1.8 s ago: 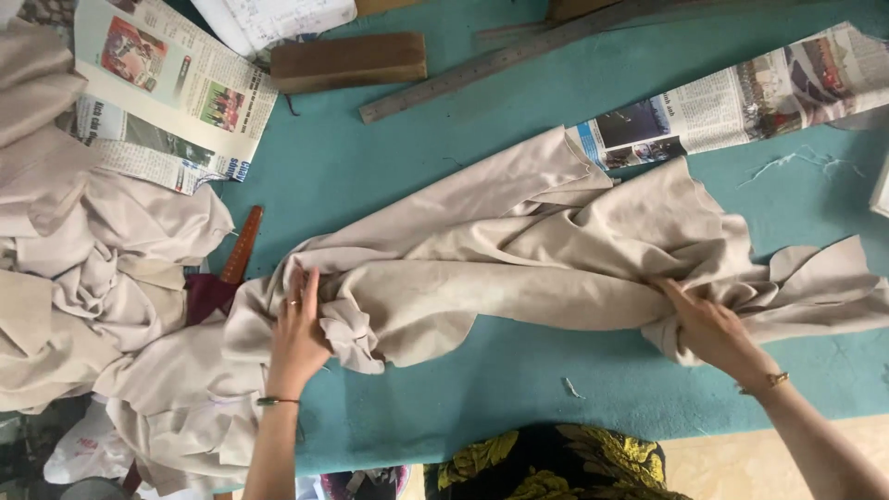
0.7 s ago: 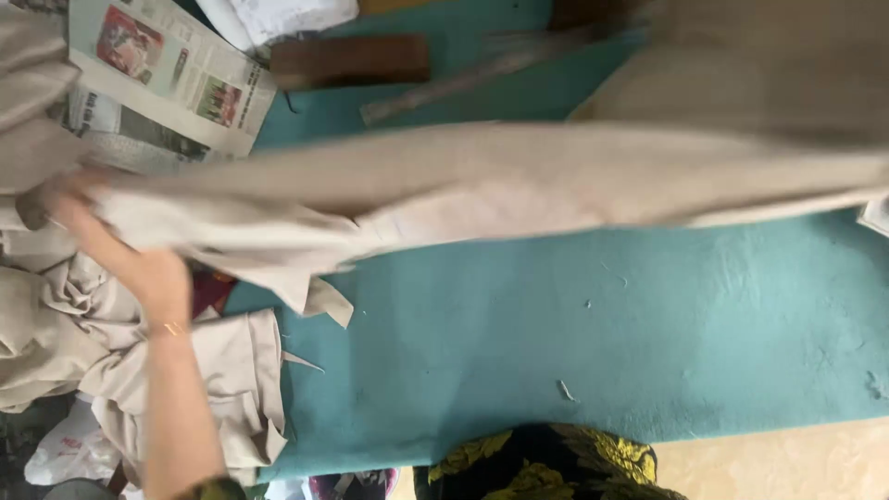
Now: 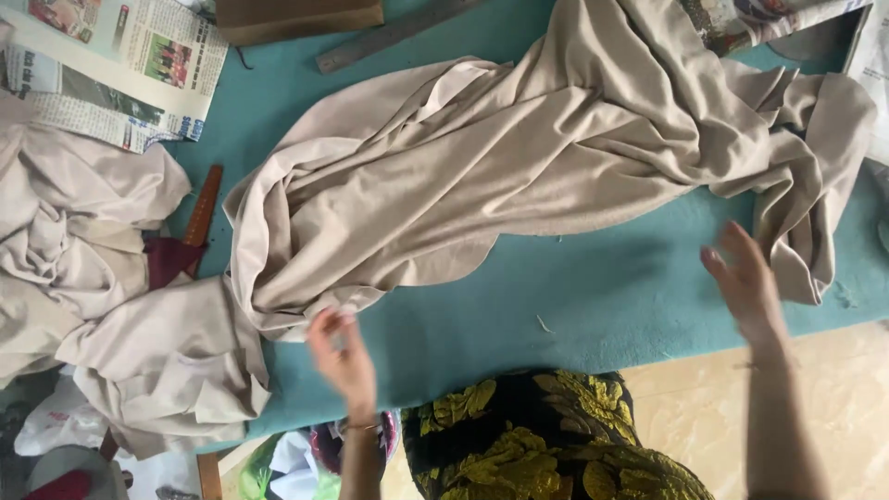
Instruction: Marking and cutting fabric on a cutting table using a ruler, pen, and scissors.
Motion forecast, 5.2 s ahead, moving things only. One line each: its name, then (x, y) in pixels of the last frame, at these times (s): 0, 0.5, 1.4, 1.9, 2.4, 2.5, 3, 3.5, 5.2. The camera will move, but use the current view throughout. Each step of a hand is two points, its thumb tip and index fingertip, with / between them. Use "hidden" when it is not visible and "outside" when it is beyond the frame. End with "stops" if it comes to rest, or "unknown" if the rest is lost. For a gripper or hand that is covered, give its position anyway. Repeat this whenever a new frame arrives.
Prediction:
large beige fabric with cut-outs: (528, 160) (517, 150) (550, 113) (494, 126) (436, 139) (436, 151) (468, 189) (472, 195) (466, 190)
left hand: (335, 318)/(323, 313) (393, 239)/(413, 238) (327, 121)/(346, 108) unknown
right hand: (702, 260)/(730, 225) (692, 158)/(645, 148) (725, 169)/(784, 106) unknown

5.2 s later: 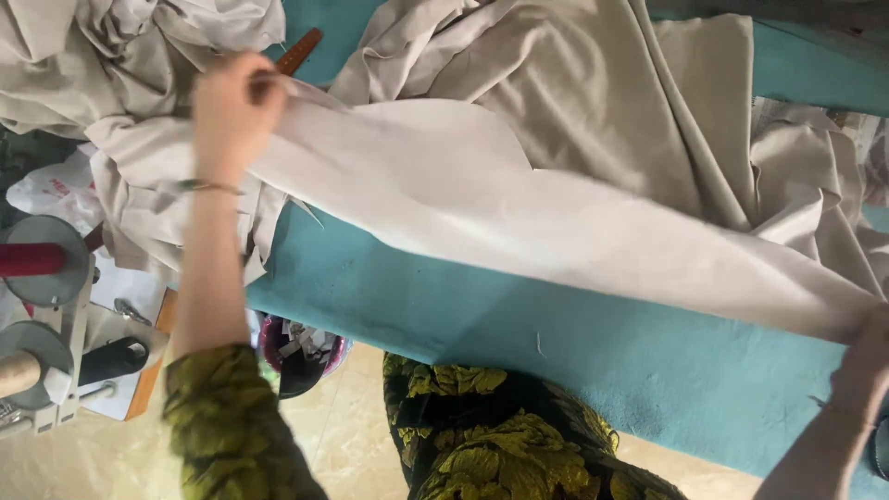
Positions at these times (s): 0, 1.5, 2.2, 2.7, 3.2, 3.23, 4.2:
large beige fabric with cut-outs: (535, 187) (474, 101) (474, 120) (503, 249) (485, 247) (482, 247) (579, 131)
left hand: (280, 84)/(282, 85) (328, 107)/(325, 82) (572, 205)/(581, 199) (355, 219)/(350, 214) (437, 232)/(438, 213) (446, 236)/(448, 211) (306, 95)/(309, 87)

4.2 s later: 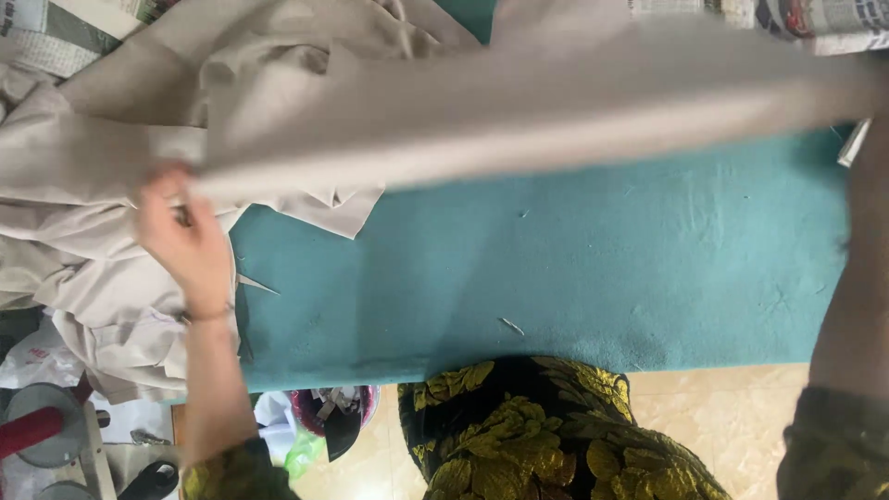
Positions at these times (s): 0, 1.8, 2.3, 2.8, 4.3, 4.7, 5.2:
large beige fabric with cut-outs: (458, 118) (403, 134) (480, 230) (472, 242) (478, 251) (489, 250) (480, 249)
left hand: (188, 197)/(187, 188) (166, 202)/(176, 209) (329, 300)/(328, 304) (319, 273)/(315, 278) (548, 316)/(543, 270) (577, 317)/(574, 269) (584, 307)/(560, 261)

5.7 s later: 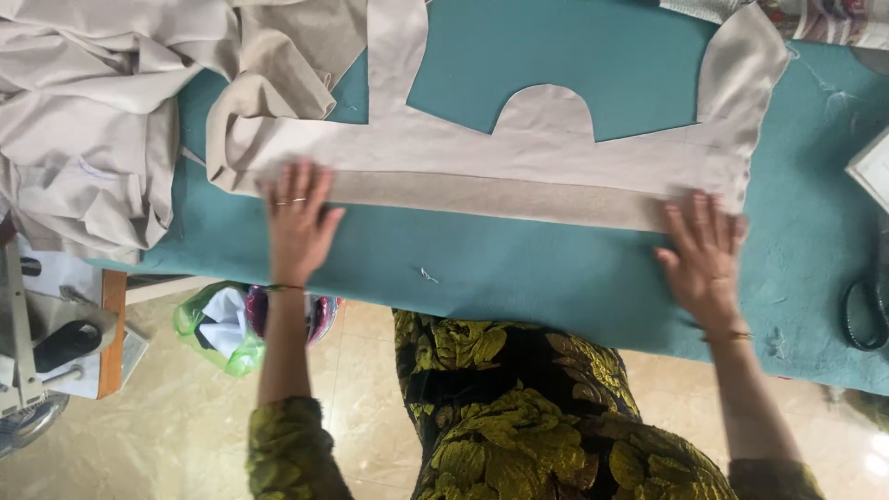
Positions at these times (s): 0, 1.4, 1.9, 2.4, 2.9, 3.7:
large beige fabric with cut-outs: (451, 167) (470, 171) (475, 173) (454, 166) (454, 160) (445, 162)
left hand: (352, 207)/(336, 168) (570, 256)/(581, 209) (574, 258)/(583, 211) (449, 236)/(432, 194) (376, 216)/(351, 177) (485, 256)/(486, 205)
right hand: (648, 253)/(660, 205) (707, 221)/(724, 212) (683, 234)/(705, 196) (613, 259)/(621, 213) (436, 260)/(431, 214) (529, 250)/(546, 213)

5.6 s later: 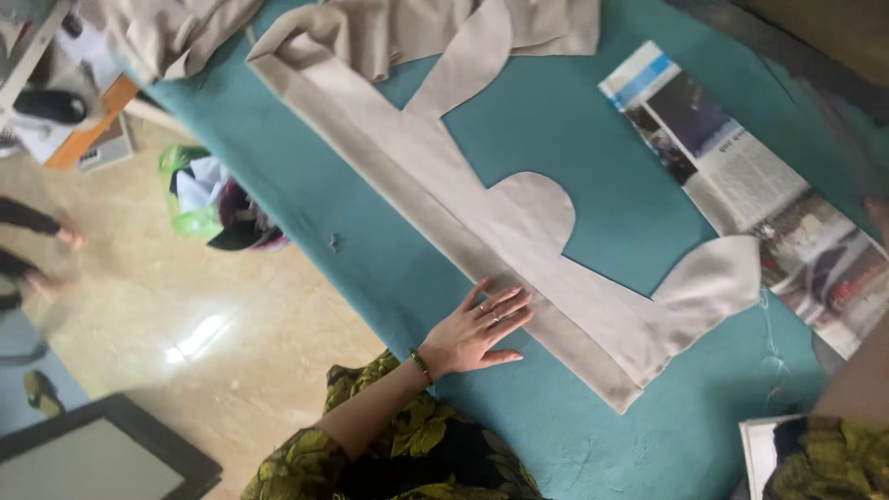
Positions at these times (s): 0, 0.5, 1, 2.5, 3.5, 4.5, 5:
clear ruler with red markings: hidden hidden (808, 294) (646, 389) (572, 342) stops
left hand: (525, 357)/(534, 311) (523, 350)/(529, 304) (472, 281)/(465, 241) (533, 359)/(554, 339) (415, 250)/(423, 218) stops

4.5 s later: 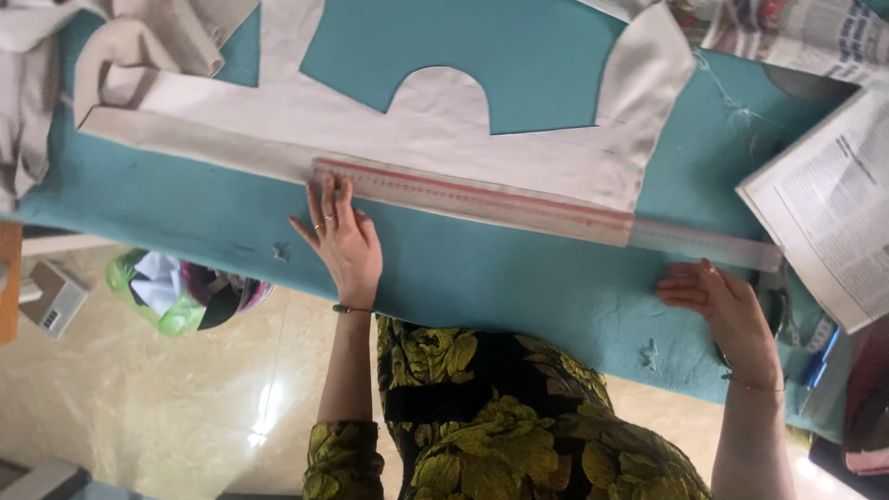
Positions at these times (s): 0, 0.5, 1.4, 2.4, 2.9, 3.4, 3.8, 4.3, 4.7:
left hand: (356, 211)/(351, 178) (355, 212)/(349, 179) (356, 212)/(349, 178) (351, 216)/(343, 186) (355, 212)/(353, 185) (358, 209)/(350, 179) (337, 208)/(330, 184) (292, 194)/(287, 184) (298, 177)/(296, 188)
right hand: (706, 261)/(671, 266) (754, 285)/(782, 272) (650, 259)/(688, 222) (657, 267)/(680, 236) (655, 258)/(681, 229) stops

